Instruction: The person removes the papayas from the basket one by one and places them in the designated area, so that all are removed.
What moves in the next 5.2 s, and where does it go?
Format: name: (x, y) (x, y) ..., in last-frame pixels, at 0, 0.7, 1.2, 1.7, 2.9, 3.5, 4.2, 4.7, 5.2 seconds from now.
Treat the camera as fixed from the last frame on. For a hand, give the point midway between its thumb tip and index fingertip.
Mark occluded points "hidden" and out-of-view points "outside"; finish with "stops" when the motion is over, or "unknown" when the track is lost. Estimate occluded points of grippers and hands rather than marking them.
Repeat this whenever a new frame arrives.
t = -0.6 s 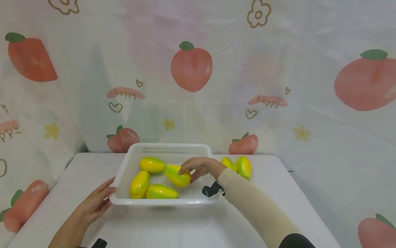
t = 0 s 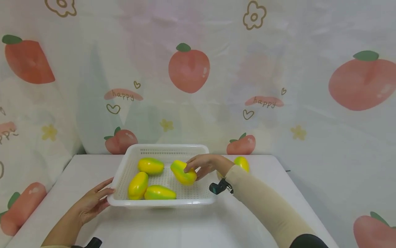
yellow-green papaya: (183, 172) (191, 169) (198, 165) (208, 161) (240, 155) (253, 157) (259, 164) (258, 169) (258, 171)
right hand: (191, 169) (199, 166) (206, 163) (217, 158) (249, 152) (262, 154) (270, 162) (271, 166) (270, 168)

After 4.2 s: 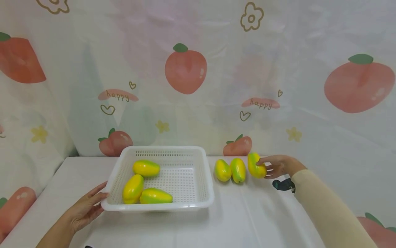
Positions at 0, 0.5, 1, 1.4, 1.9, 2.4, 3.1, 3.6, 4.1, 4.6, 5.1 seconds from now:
right hand: (266, 164) (267, 168) (267, 169) (267, 171) (267, 170) (265, 159) (227, 161) (203, 171) (190, 177) (181, 180) (172, 185)

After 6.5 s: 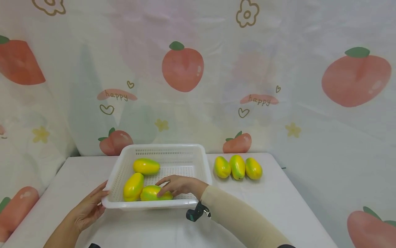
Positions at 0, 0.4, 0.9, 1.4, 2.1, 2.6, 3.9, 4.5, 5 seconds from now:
yellow-green papaya: (156, 194) (157, 193) (157, 193) (157, 191) (165, 186) (179, 183) (203, 180) (219, 180) (229, 184)
right hand: (164, 190) (165, 190) (165, 189) (166, 186) (174, 180) (187, 176) (213, 172) (229, 170) (239, 175)

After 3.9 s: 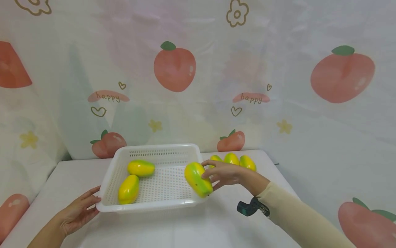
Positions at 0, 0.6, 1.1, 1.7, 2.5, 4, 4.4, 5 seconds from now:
yellow-green papaya: (198, 179) (213, 178) (223, 182) (226, 189) (225, 194) (218, 197) stops
right hand: (208, 171) (224, 168) (234, 173) (238, 182) (237, 188) (240, 180) (233, 169) (202, 160)

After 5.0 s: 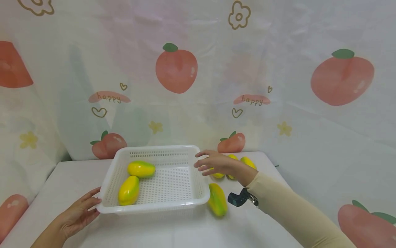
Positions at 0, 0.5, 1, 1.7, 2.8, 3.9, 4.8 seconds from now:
right hand: (203, 161) (174, 166) (158, 171) (148, 176) (143, 182) (139, 185) (141, 186)

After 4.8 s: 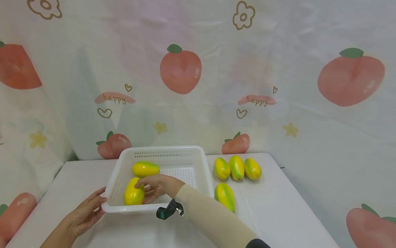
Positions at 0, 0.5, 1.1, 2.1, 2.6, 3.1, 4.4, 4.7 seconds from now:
yellow-green papaya: (134, 192) (144, 189) (153, 187) (174, 187) (180, 183) (185, 179) (207, 177) (214, 177)
right hand: (145, 186) (154, 182) (163, 180) (183, 182) (189, 176) (194, 173) (216, 169) (224, 169)

